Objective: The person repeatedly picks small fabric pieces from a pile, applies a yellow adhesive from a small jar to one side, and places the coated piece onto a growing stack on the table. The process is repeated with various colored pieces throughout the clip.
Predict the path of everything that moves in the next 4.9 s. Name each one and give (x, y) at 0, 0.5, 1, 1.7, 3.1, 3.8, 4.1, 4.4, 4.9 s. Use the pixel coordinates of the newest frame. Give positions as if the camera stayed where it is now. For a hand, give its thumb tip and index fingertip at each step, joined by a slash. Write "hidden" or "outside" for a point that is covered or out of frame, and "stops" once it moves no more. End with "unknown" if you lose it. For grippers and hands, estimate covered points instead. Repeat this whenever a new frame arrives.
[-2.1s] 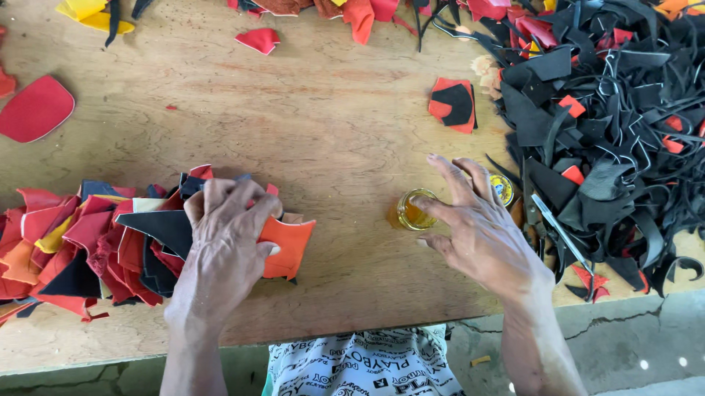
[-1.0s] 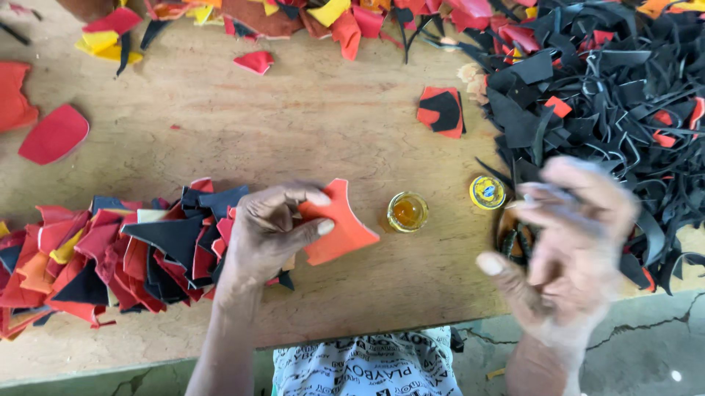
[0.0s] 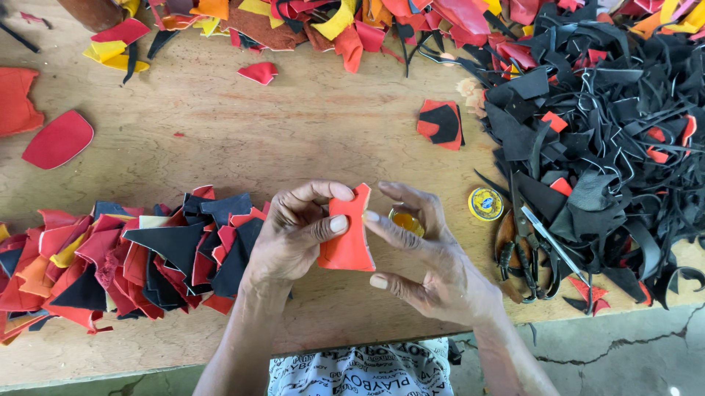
orange-red leather piece: (347, 233) (342, 229) (343, 230) (354, 241) (400, 157) (431, 129) (431, 131) (422, 123) (422, 123)
left hand: (342, 224)/(347, 196) (337, 219)/(338, 195) (341, 220)/(339, 195) (352, 231)/(356, 206) (407, 184)/(380, 161) (427, 158)/(431, 123) (425, 160)/(427, 125) (422, 150)/(428, 114) (318, 196)/(317, 175)
right hand: (372, 285)/(368, 218) (382, 294)/(381, 240) (381, 309)/(367, 274) (407, 231)/(377, 211) (469, 228)/(482, 192) (488, 219)/(523, 175) (488, 220)/(520, 178) (478, 225)/(516, 174) (393, 265)/(434, 182)

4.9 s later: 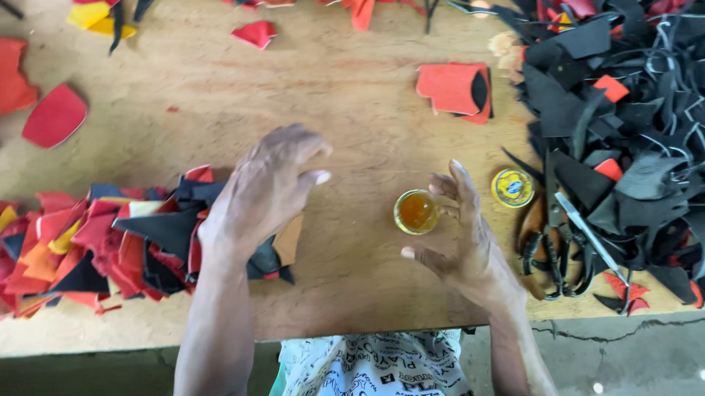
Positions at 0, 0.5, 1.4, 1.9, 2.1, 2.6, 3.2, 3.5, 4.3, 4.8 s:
tan-brown leather piece: (286, 239) (286, 239) (339, 206) (352, 219) (355, 220) (353, 204) (351, 193) (358, 203) (364, 223) (354, 202)
left hand: (325, 175)/(324, 151) (293, 223)/(289, 207) (336, 207)/(336, 178) (344, 227)/(352, 182) (342, 230)/(355, 184) (339, 225)/(351, 163) (341, 221)/(347, 154) (344, 230)/(354, 163) (349, 250)/(366, 183) (343, 230)/(352, 163)
right hand: (406, 252)/(460, 163) (406, 253)/(408, 189) (418, 258)/(411, 217) (384, 272)/(399, 191) (373, 276)/(380, 187) (372, 276)/(364, 207) (397, 254)/(357, 240) (410, 224)/(376, 204) (396, 227)/(387, 185) (405, 282)/(344, 267)

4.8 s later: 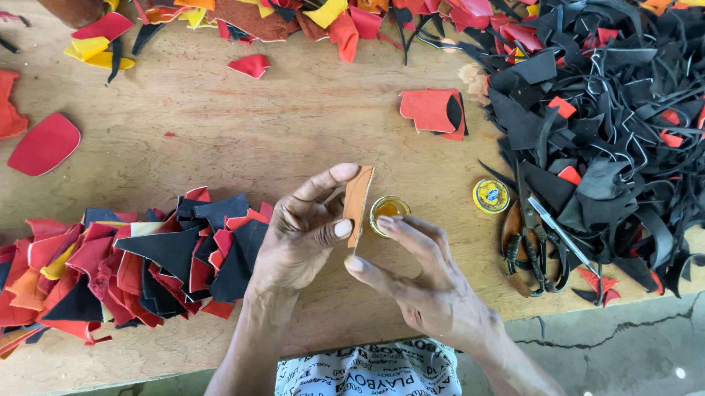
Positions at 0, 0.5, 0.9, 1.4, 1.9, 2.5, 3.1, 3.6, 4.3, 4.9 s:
tan-brown leather piece: (357, 204) (361, 216) (374, 147) (427, 108) (423, 113) (432, 104) stops
black five-sided leather piece: (240, 262) (240, 262) (240, 262) (240, 262) (240, 262) (240, 262) (240, 262) (275, 250) (282, 237) (303, 216)
left hand: (349, 229)/(351, 171) (359, 237)/(360, 178) (354, 166)/(369, 145) (417, 113)/(417, 99) (415, 119)/(415, 107) (340, 143)/(344, 125) (270, 258)/(273, 219) (274, 265)/(278, 219) (277, 230)/(275, 203) (302, 220)/(295, 185)
right hand: (404, 279)/(353, 263) (420, 208)/(423, 155) (434, 225)/(461, 176) (462, 210)/(493, 163) (466, 206)/(494, 160) (430, 233)/(452, 181) (404, 255)/(393, 210) (407, 242)/(391, 214) (417, 260)/(407, 226) (407, 262)/(426, 202)

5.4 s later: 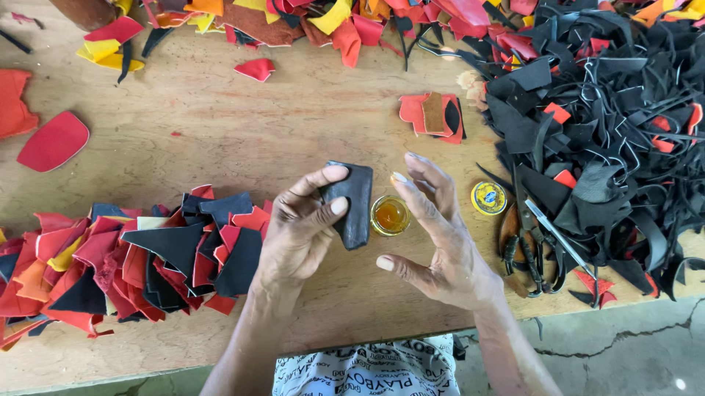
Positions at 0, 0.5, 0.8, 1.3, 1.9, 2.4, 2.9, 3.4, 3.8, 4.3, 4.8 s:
black five-sided leather piece: (350, 205) (357, 207) (355, 200) (353, 192) (359, 202) (366, 208) (356, 155) (402, 118) (423, 105) (420, 111) (414, 114)
left hand: (338, 204)/(338, 173) (350, 212)/(350, 176) (353, 212)/(348, 168) (349, 206)/(343, 163) (354, 218)/(350, 174) (361, 226)/(358, 181) (337, 170)/(328, 154) (397, 144)/(392, 137) (417, 126)/(416, 99) (407, 134)/(412, 105) (325, 157)/(322, 130)
right hand: (378, 265)/(394, 182) (372, 264)/(383, 178) (372, 269)/(375, 194) (382, 252)/(373, 219) (395, 231)/(387, 193) (392, 221)/(394, 168) (397, 274)/(390, 240) (426, 243)/(428, 206) (435, 236)/(438, 198) (438, 237)/(443, 197) (420, 248)/(422, 204)

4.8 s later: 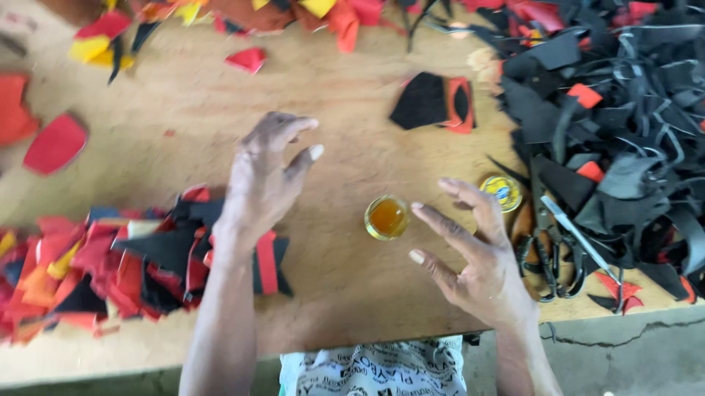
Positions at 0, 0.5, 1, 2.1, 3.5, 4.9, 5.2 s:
black angular leather piece: (232, 269) (232, 269) (232, 269) (297, 217) (335, 220) (327, 202) (327, 202)
left hand: (317, 154)/(311, 125) (248, 232)/(239, 204) (248, 265)/(245, 229) (287, 210)/(284, 188) (332, 224)/(336, 185) (327, 222)/(324, 166) (327, 221)/(325, 165)
right hand: (415, 254)/(416, 209) (396, 258)/(382, 215) (409, 260)/(385, 219) (414, 252)/(415, 219) (356, 280)/(354, 191) (379, 258)/(346, 247) (359, 282)/(327, 275)

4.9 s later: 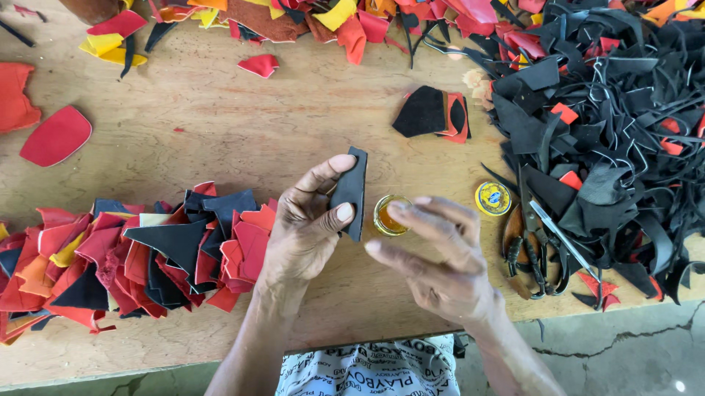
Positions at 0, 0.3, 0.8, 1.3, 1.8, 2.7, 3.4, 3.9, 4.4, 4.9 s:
black angular leather piece: (350, 194) (351, 193) (369, 217) (347, 172) (405, 130) (420, 112) (414, 115) stops
left hand: (349, 212)/(346, 162) (350, 211)/(347, 161) (364, 236)/(369, 184) (353, 187)/(345, 146) (398, 159)/(409, 133) (415, 123)/(416, 104) (284, 207)/(282, 200) (274, 277)/(274, 225) (261, 260)/(262, 208) (264, 274)/(260, 237)
right hand: (396, 247)/(371, 232) (377, 269)/(355, 258) (396, 202)/(389, 154) (392, 274)/(379, 257) (434, 243)/(440, 208) (450, 236)/(460, 199) (416, 261)/(396, 214) (406, 251)/(390, 217) (415, 258)/(405, 223) (420, 257)/(423, 218)

